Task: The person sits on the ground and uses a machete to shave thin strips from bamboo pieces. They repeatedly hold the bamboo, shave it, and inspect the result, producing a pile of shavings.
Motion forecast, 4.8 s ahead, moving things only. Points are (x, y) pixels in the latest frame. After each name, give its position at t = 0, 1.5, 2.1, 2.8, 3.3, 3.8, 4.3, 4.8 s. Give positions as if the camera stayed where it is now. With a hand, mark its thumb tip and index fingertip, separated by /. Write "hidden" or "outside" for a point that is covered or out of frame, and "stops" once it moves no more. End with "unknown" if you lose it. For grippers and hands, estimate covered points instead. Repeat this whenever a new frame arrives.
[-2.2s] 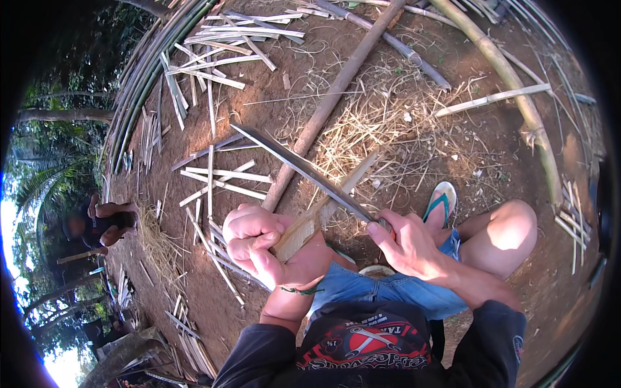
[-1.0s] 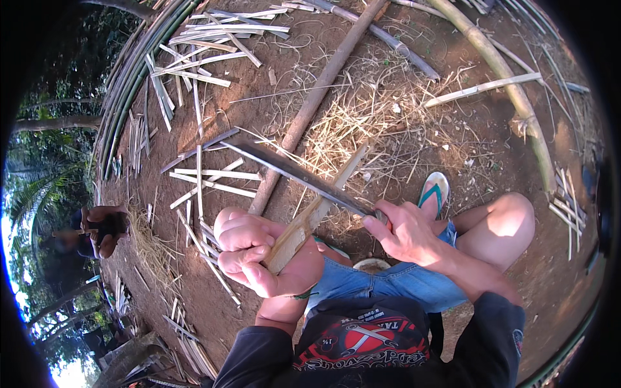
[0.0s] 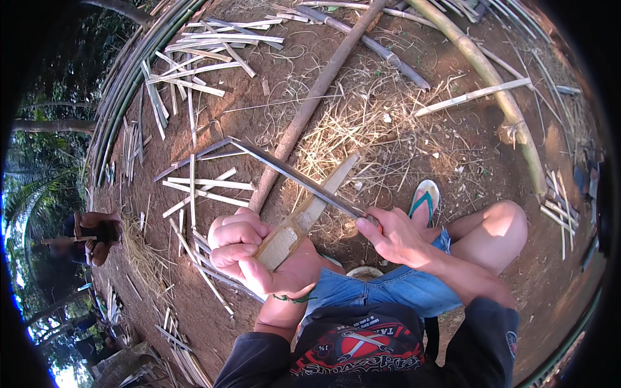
machete with orange handle: (308, 182) (319, 178) (317, 179) (315, 181) (317, 179) (324, 176) stops
flat split bamboo slat: (307, 215) (305, 211) (302, 209) (299, 211) (302, 211) (298, 211) (297, 215) (290, 215)
left hand: (243, 261)/(250, 251) (240, 260)/(244, 254) (236, 256)/(240, 253) (225, 250)/(235, 253) (227, 255)/(237, 257) (220, 253)/(232, 255) (224, 255)/(234, 256) (220, 255)/(228, 250)
right hand: (358, 223)/(373, 229) (361, 213)/(375, 222) (358, 213)/(374, 222) (358, 210)/(374, 218) (360, 212)/(376, 222) (362, 205)/(377, 216) (366, 203)/(381, 214) (364, 201)/(383, 214)

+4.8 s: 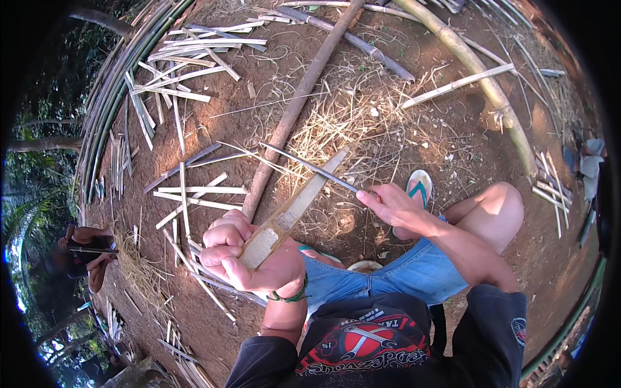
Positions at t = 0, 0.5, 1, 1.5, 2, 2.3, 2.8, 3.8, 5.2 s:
machete with orange handle: (318, 171) (319, 170) (378, 166) (364, 155) (391, 116) (412, 98) (430, 75) (435, 73) (357, 73)
flat split bamboo slat: (293, 210) (292, 206) (292, 204) (277, 207) (302, 196) (329, 185) (364, 145) (374, 110) (249, 110)
left hand: (225, 257)/(232, 251) (216, 259)/(231, 250) (198, 244)/(228, 258) (166, 266)/(195, 277) (158, 292)/(194, 305) (227, 321)/(226, 289) (300, 280)/(306, 259) (329, 256)/(323, 261) (255, 229)/(296, 245)
right hand: (360, 194)/(380, 206) (362, 195)/(377, 207) (378, 178)/(390, 194) (358, 177)/(369, 186) (370, 134)/(374, 139) (382, 115)/(389, 115) (388, 108)/(396, 100) (394, 116)/(405, 107) (395, 125)/(409, 120)

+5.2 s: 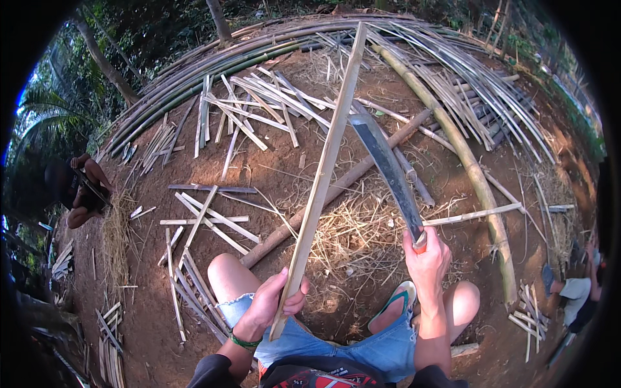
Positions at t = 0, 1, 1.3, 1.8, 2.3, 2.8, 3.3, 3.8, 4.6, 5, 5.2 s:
machete with orange handle: (398, 189) (400, 190) (397, 190) (396, 192) (397, 190) (430, 154) (419, 150) (440, 145) (340, 239) (351, 221) (367, 190)
flat split bamboo slat: (321, 181) (326, 182) (324, 182) (328, 194) (341, 215) (356, 251) (344, 237) (343, 207) (361, 190) (363, 201) (361, 215)
left hand: (282, 264)/(305, 290) (287, 268)/(305, 289) (287, 267)/(306, 289) (289, 274)/(301, 293) (292, 291)/(296, 310) (285, 319)/(288, 340) (278, 305)/(288, 333) (297, 294)/(301, 308) (339, 246)/(352, 259) (337, 257)/(354, 257) (331, 272)/(349, 267)
right hand: (408, 233)/(419, 233) (413, 237)/(425, 236) (412, 238)/(424, 236) (412, 237)/(426, 233) (419, 230)/(433, 224) (462, 179)/(473, 177) (444, 192)/(454, 193) (432, 196)/(438, 202) (385, 244)/(396, 233) (396, 234)/(407, 225) (407, 218)/(419, 212)

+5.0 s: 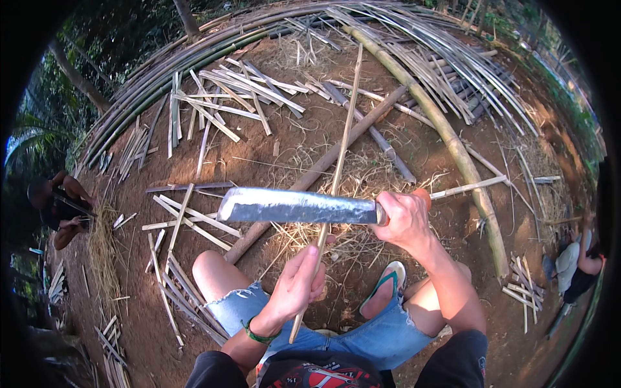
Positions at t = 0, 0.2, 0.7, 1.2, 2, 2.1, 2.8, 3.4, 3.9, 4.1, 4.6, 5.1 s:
machete with orange handle: (325, 209) (340, 174) (355, 149) (366, 144) (426, 127) (424, 128) (354, 155) (298, 234) (294, 243) (285, 244) (298, 252) (278, 258)
flat split bamboo slat: (335, 186) (334, 201) (330, 207) (329, 220) (381, 160) (380, 152) (320, 169) (278, 237) (262, 255) (265, 258) (268, 266) (268, 270)
left hand: (312, 248)/(332, 246) (308, 265)/(327, 257) (300, 278)/(319, 273) (291, 295)/(311, 290) (338, 274)/(327, 256) (341, 271)/(330, 252) (325, 123)/(324, 110) (287, 242)/(275, 227) (269, 264)/(258, 249) (263, 274)/(254, 258) (263, 288)/(255, 273) (264, 298)/(257, 284)
right hand: (374, 217)/(386, 208) (385, 200)/(397, 192) (395, 189)/(406, 187) (403, 182)/(414, 180) (395, 166)/(396, 166) (391, 165)/(393, 165) (338, 206)/(340, 203) (317, 290)/(327, 289) (311, 289)/(324, 291) (308, 294)/(316, 292) (318, 295)/(324, 293) (314, 300)/(320, 298)

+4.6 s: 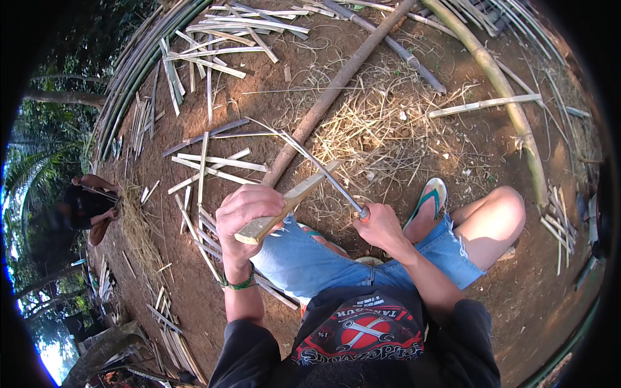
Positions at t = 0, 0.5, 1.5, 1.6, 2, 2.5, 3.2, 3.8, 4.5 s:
machete with orange handle: (328, 177) (307, 187) (312, 179) (297, 182) (300, 181) (287, 184) (330, 176) (313, 175) (320, 174)
flat split bamboo slat: (291, 198) (292, 203) (276, 197) (272, 197) (271, 194) (273, 193) (280, 193) (273, 191) (277, 195)
left hand: (289, 226)/(277, 210) (292, 238)/(282, 222) (272, 215)/(258, 205) (267, 211)/(254, 201) (262, 203)/(246, 197) (255, 205)/(245, 197) (258, 207)/(248, 200) (250, 207)/(236, 200) (260, 208)/(248, 200)
right hand: (356, 222)/(362, 219) (352, 229)/(358, 225) (345, 227)/(354, 224) (342, 228)/(350, 225) (341, 230)/(350, 230) (330, 238)/(338, 235) (349, 218)/(358, 219) (346, 215)/(352, 213) (350, 215)/(356, 212)

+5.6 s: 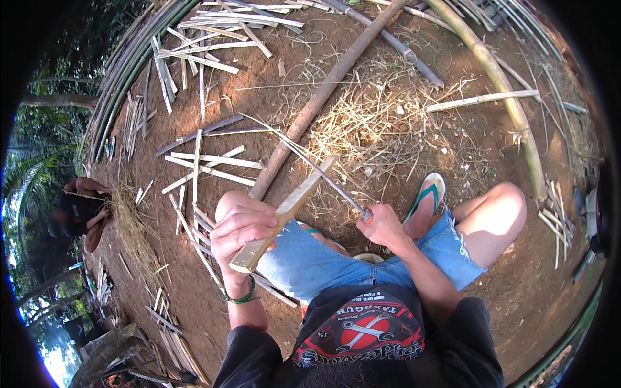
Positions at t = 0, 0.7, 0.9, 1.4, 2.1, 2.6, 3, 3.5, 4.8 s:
machete with orange handle: (328, 179) (320, 179) (341, 176) (348, 174) (317, 164) (345, 171) (345, 168) (366, 181) (360, 183)
flat split bamboo slat: (287, 207) (286, 209) (287, 211) (281, 206) (251, 191) (253, 190) (257, 190) (258, 177) (250, 158)
left hand: (285, 247)/(269, 232) (282, 246)/(266, 234) (284, 245)/(266, 232) (279, 225)/(264, 215) (230, 200)/(221, 193) (235, 199)/(229, 190) (241, 195)/(236, 186) (241, 185)/(234, 177) (221, 155)/(219, 163)
right hand: (360, 222)/(366, 218) (355, 219)/(361, 216) (360, 211)/(368, 209) (366, 205)/(369, 205) (337, 200)/(346, 200) (357, 198)/(362, 198) (360, 196)/(364, 197) (369, 198)/(373, 200) (363, 199)/(366, 203)

